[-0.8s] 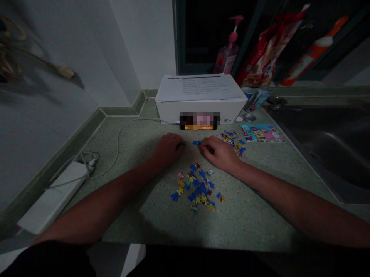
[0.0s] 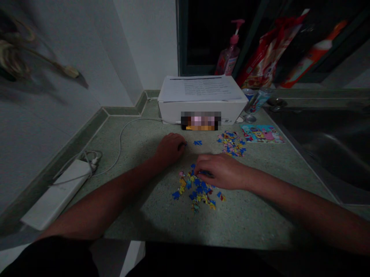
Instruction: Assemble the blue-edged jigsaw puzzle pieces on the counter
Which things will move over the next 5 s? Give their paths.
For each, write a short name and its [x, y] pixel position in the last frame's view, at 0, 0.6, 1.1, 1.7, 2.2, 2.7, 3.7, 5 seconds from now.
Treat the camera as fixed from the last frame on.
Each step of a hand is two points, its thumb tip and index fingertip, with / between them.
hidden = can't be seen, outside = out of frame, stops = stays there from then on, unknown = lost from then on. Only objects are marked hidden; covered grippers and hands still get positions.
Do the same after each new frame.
blue jigsaw piece: hidden hidden hidden [194, 180] [189, 142] stops
left hand: [181, 145]/[184, 145] [181, 145]/[185, 143] [181, 145]/[185, 141] [182, 145]/[185, 143] [182, 145]/[185, 145] [182, 145]/[185, 146] [182, 145]/[184, 146] [179, 181]/[177, 180]
right hand: [200, 175]/[196, 178] [201, 190]/[202, 189] [201, 191]/[200, 186] [198, 180]/[195, 179] [192, 142]/[190, 143] [192, 141]/[190, 142] [203, 135]/[202, 139] [206, 149]/[206, 152]

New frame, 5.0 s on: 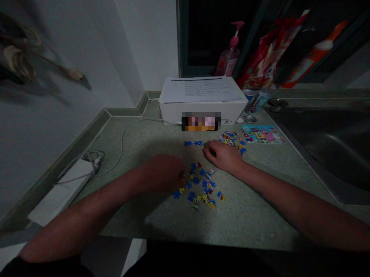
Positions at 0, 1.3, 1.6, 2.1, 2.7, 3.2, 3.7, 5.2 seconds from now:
blue jigsaw piece: [176, 195] [174, 188] [174, 184] [177, 151] [182, 144] [184, 144] stops
left hand: [180, 181]/[178, 180] [168, 187]/[174, 187] [171, 186]/[174, 188] [177, 152]/[179, 151] [178, 145]/[179, 143] [180, 145]/[181, 143] [180, 145]/[183, 144] [181, 145]/[184, 145]
right hand: [206, 150]/[207, 153] [206, 149]/[207, 153] [206, 149]/[207, 153] [206, 149]/[207, 153] [198, 152]/[191, 148] [198, 151]/[192, 146] stops

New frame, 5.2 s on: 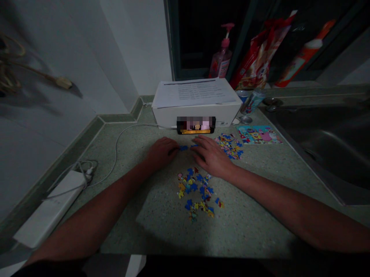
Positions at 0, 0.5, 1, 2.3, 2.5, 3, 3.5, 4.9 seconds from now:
right hand: [195, 155]/[190, 150] [195, 155]/[189, 151] [195, 155]/[188, 151] [191, 160]/[183, 154] [191, 161]/[182, 154] [192, 159]/[184, 152] [200, 147]/[193, 144] [194, 162]/[188, 162]

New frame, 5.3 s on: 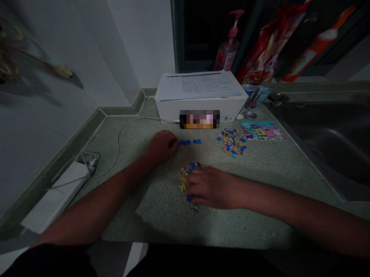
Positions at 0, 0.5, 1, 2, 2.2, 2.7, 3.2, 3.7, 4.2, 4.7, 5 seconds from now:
blue jigsaw piece: [190, 198] [189, 198] [189, 196] [192, 142] stops
left hand: [177, 142]/[176, 143] [176, 142]/[176, 144] [176, 142]/[177, 143] [178, 146]/[182, 145] stops
right hand: [189, 202]/[190, 199] [187, 203]/[189, 202] [190, 197]/[185, 201] [192, 139]/[191, 142] [193, 138]/[192, 141] [193, 143]/[191, 140] [193, 144]/[191, 141] [192, 144]/[193, 143] [192, 144]/[193, 142] [194, 143]/[192, 143] [197, 140]/[195, 139]

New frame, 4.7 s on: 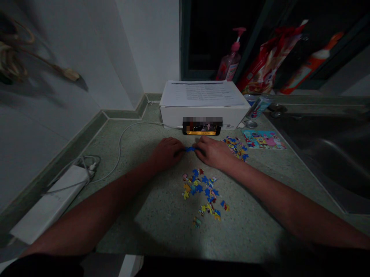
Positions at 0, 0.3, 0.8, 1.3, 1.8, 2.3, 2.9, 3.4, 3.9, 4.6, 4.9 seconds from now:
right hand: [197, 150]/[194, 149] [200, 147]/[198, 146] [206, 147]/[202, 143] [210, 153]/[206, 151] [210, 153]/[205, 151] [211, 154]/[207, 153] [210, 155]/[205, 154] [210, 156]/[205, 154] [210, 156]/[205, 155] [203, 168]/[199, 168] [194, 194]/[191, 191]

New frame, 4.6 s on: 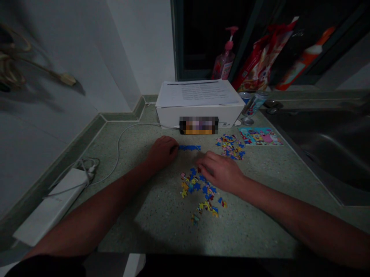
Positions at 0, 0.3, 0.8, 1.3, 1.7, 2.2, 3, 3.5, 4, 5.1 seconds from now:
blue jigsaw piece: [192, 189] [192, 189] [192, 188] [194, 189] [196, 162] [197, 160] [179, 151] stops
left hand: [176, 147]/[178, 148] [174, 146]/[177, 146] [173, 146]/[177, 145] [173, 146]/[177, 145] [185, 155]/[187, 157] [194, 166]/[194, 166] [176, 153]/[178, 153] [176, 153]/[178, 153] [177, 153]/[180, 154] [178, 152]/[181, 151]
right hand: [201, 166]/[196, 166] [192, 192]/[190, 189] [196, 192]/[190, 189] [198, 195]/[195, 197] [196, 163]/[197, 163] [195, 164]/[198, 162] [204, 155]/[200, 153] [202, 157]/[197, 151] stops

